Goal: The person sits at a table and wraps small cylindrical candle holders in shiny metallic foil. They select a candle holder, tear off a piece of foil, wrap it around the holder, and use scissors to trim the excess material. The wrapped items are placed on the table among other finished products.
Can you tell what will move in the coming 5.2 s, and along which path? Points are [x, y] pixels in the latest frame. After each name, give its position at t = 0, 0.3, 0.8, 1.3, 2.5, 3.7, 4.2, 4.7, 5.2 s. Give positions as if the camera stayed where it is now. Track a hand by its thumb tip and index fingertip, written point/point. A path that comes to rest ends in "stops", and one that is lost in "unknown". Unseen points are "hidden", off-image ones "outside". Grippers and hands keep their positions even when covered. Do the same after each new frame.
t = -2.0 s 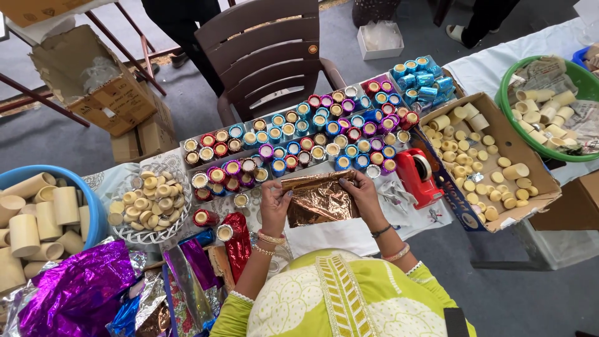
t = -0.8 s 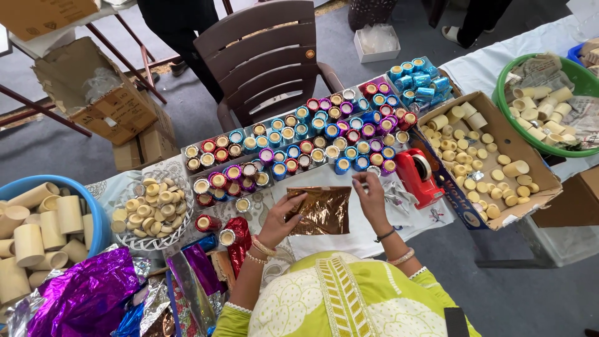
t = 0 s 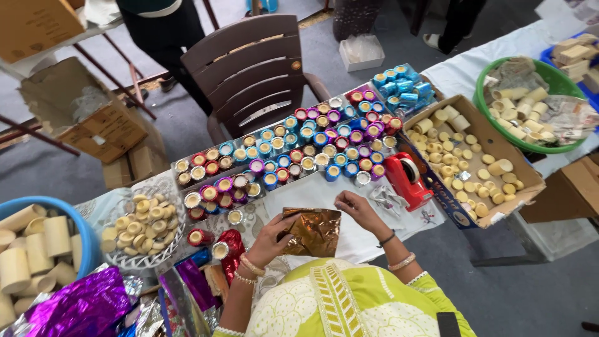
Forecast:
copper and silver foil sheet: [312, 232] [315, 233] [314, 232] [317, 231] [325, 233] [321, 238] [329, 201] [334, 213] [315, 209]
left hand: [292, 238]/[300, 215] [297, 239]/[305, 215] [296, 238]/[304, 214] [298, 235]/[307, 213] [287, 222]/[284, 220] [293, 233]/[291, 228] [341, 221]/[337, 207] [334, 220]/[327, 217] [311, 220]/[305, 217]
right hand: [336, 205]/[338, 204] [325, 212]/[325, 210] [349, 199]/[350, 198] [322, 211]/[321, 207] [328, 221]/[328, 217] [335, 216]/[334, 215] [338, 217]/[337, 215] [366, 207]/[362, 204] [387, 212]/[388, 205]

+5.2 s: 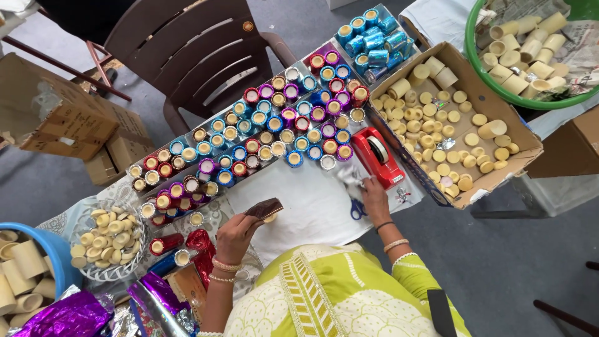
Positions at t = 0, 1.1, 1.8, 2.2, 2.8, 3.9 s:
copper and silver foil sheet: [265, 209] [266, 208] [265, 206] [267, 212] [273, 216] [284, 225]
blue-handled scissors: [356, 203] [350, 210] [332, 218] [332, 221] [324, 225] [316, 230]
left hand: [261, 222]/[254, 219] [259, 218]/[256, 214] [259, 221]/[260, 214] [259, 223]/[259, 216] [262, 226]/[264, 218] [273, 228]/[272, 222]
right hand: [361, 191]/[361, 183] [352, 223]/[352, 201] [349, 234]/[330, 215] [350, 236]/[331, 219] [344, 239]/[325, 225] [336, 247]/[318, 234]

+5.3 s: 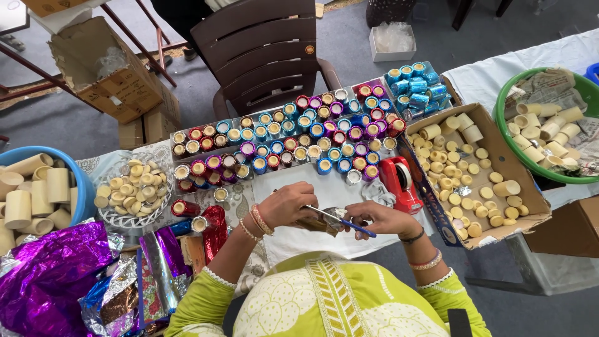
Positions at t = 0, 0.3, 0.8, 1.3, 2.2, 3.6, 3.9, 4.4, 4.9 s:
copper and silver foil sheet: [318, 222] [316, 222] [320, 214] [315, 218] [316, 209] [291, 191] [282, 192] [288, 228] [274, 222]
blue-handled scissors: [342, 221] [345, 222] [339, 221] [336, 218] [331, 216] [364, 219] [364, 226] [378, 220] [378, 220]
left hand: [314, 216]/[311, 207] [307, 213]/[304, 202] [310, 215]/[308, 207] [303, 208]/[306, 175] [307, 208]/[307, 170] [282, 190]/[275, 169] [270, 190]/[264, 180] [280, 232]/[275, 224] [229, 260]/[224, 253]
right hand: [354, 240]/[344, 231] [358, 239]/[345, 230] [352, 240]/[339, 232] [350, 236]/[338, 230] [345, 236]/[331, 227] [359, 228]/[363, 211] [361, 228]/[361, 216] [294, 214]/[294, 209] [276, 207]/[271, 207]

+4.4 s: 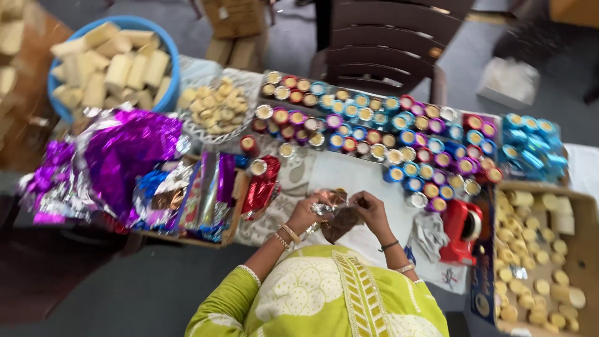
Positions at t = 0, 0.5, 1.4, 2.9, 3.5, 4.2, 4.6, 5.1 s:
copper and silver foil sheet: [339, 215] [325, 202] [273, 193] [335, 216] [361, 215] [370, 216] [370, 221] [374, 211]
copper foil piece: hidden [266, 205] [258, 206] [281, 202] stops
left hand: [330, 215]/[330, 206] [274, 215]/[273, 207] [288, 228]/[278, 205] [337, 217]/[334, 196] [354, 203]/[355, 192] [379, 210]/[386, 192] [372, 209]/[367, 207] [371, 206]/[369, 199]
right hand: [350, 206]/[351, 201] [333, 190]/[329, 187] [259, 183]/[256, 161] [335, 197]/[342, 189] [378, 209]/[377, 204] [382, 207]/[388, 195] [393, 206]/[394, 202] [392, 212]/[389, 199]

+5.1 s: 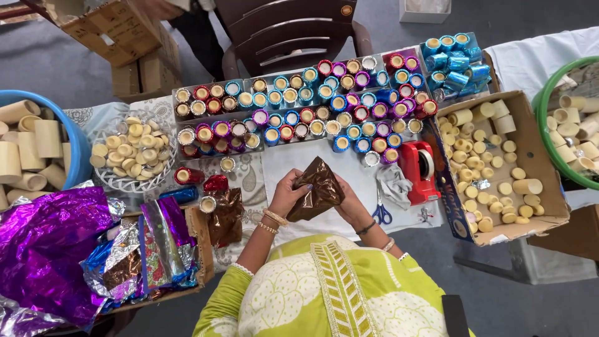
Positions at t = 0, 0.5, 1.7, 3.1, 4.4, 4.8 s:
copper and silver foil sheet: [316, 190] [318, 196] [320, 192] [322, 188] [302, 181] [299, 182]
left hand: [311, 186]/[308, 180] [312, 189]/[301, 177] [313, 186]/[314, 184] [309, 188]/[310, 180] [285, 182]/[284, 175] [284, 184]/[282, 177]
right hand: [333, 184]/[327, 171] [318, 193]/[315, 179] [319, 189]/[322, 182] [330, 177]/[330, 177] [440, 213]/[441, 214] [436, 201]/[436, 199]

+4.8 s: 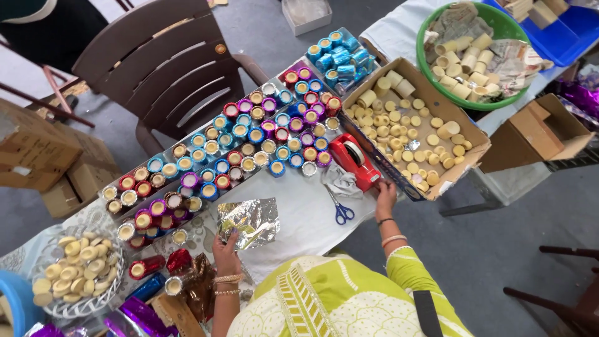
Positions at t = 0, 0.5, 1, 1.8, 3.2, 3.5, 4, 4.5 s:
copper and silver foil sheet: [249, 223] [244, 225] [250, 235] [253, 241] [261, 246] [259, 245] [253, 239] [246, 229]
left hand: [235, 232]/[231, 225] [228, 236]/[225, 229] [219, 251]/[223, 250] [225, 248]/[218, 240] [236, 241]/[234, 239] [244, 246]/[236, 235] [235, 248]/[228, 241] [229, 241]/[222, 234]
right hand: [382, 180]/[382, 178] [304, 192]/[300, 186] [264, 220]/[263, 220] [259, 221]/[257, 221] [271, 225]/[270, 224] [269, 224]/[268, 223] [275, 219]/[273, 208] [264, 224]/[261, 211]

